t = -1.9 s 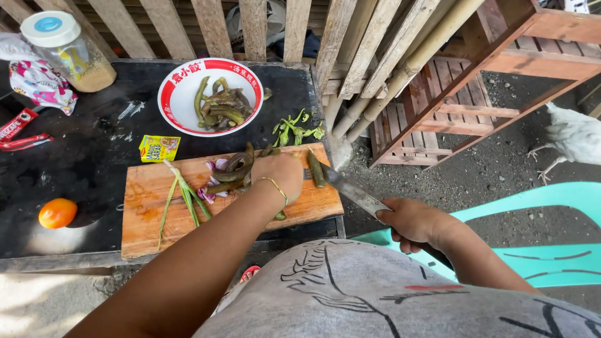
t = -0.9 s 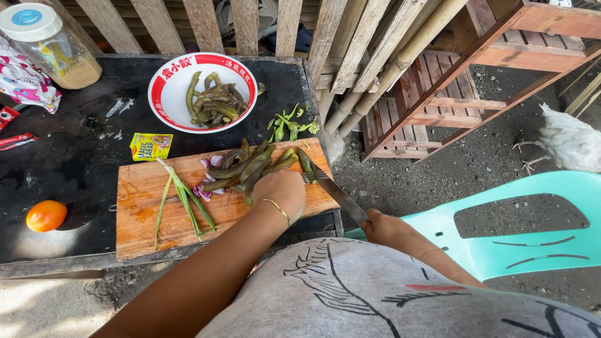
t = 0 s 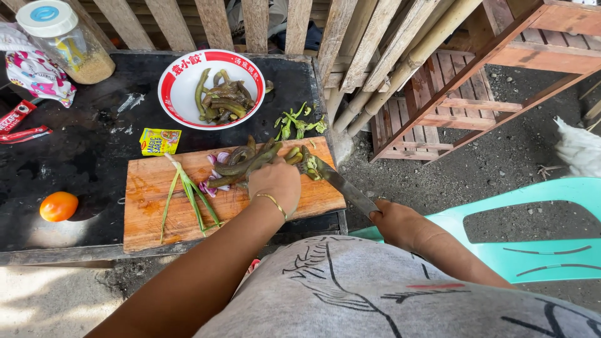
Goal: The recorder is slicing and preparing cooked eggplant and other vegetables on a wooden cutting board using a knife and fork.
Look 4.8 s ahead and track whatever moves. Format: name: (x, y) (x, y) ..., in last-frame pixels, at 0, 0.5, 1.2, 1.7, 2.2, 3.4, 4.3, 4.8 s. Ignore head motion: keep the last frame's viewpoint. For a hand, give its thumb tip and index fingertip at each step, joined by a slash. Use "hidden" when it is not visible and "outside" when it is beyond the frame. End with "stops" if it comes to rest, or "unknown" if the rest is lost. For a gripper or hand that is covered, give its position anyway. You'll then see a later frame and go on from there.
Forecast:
kitchen knife with dark handle: (361, 201) (351, 187) (367, 206) (367, 195) (319, 144) (339, 205) (381, 212) (359, 201)
metal fork: hidden hidden hidden (292, 151) hidden (253, 159) (298, 194) hidden
short cooked eggplant piece: (309, 164) (308, 166) (307, 166) (303, 149) (251, 106) stops
long curved cooked eggplant: (271, 204) (271, 204) (271, 204) (271, 204) (271, 204) (271, 204) (307, 175) (307, 177)
left hand: (285, 180)/(283, 177) (283, 182)/(280, 180) (281, 180)/(277, 176) (280, 162)/(277, 164) (188, 131)/(188, 128) (240, 171)/(236, 171) (281, 200)/(282, 203) (288, 201)/(290, 202)
right hand: (373, 211)/(379, 221) (360, 199)/(366, 206) (369, 212)/(372, 228) (368, 202)/(370, 217) (316, 147)/(314, 151) (344, 212)/(342, 224) (386, 219)/(390, 231) (366, 211)/(371, 220)

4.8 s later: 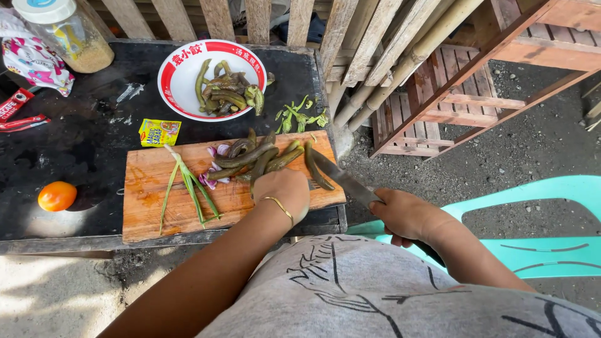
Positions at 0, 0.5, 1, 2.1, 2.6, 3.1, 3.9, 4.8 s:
kitchen knife with dark handle: (364, 195) (362, 203) (342, 192) (365, 211) (372, 212) (370, 217) (366, 196) (365, 189)
left hand: (293, 193)/(294, 194) (287, 178)/(288, 175) (292, 176)/(295, 171) (291, 189)/(290, 186) (284, 188)/(286, 187) (291, 191)/(289, 192) (284, 191)/(286, 195) (287, 179)/(287, 177)
right hand: (372, 205)/(376, 214) (370, 216)/(374, 221) (353, 205)/(358, 206) (375, 223)/(382, 231) (383, 223)/(388, 226) (382, 233)/(388, 235) (368, 207)/(377, 217) (368, 196)/(375, 207)

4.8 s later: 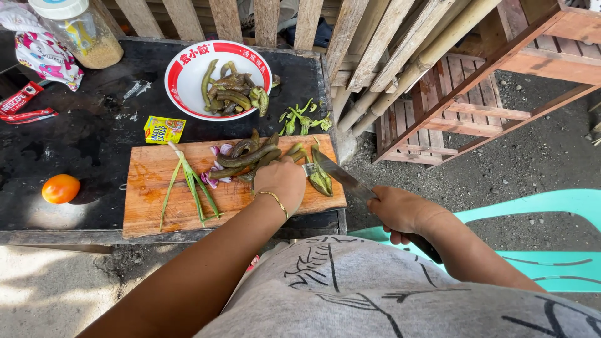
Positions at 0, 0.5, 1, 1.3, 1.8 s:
kitchen knife with dark handle: (366, 194) (371, 192) (387, 203) (396, 204) (408, 208)
metal fork: (308, 170) (307, 173) (311, 186) (314, 186) (303, 186)
left hand: (289, 182)/(289, 180) (288, 187)/(286, 183) (294, 201)/(293, 201) (297, 206)/(296, 202) (289, 207)/(290, 203)
right hand: (370, 201)/(376, 212) (379, 197)/(382, 207) (395, 210)/(401, 217) (403, 209)/(407, 217) (407, 211)/(414, 223)

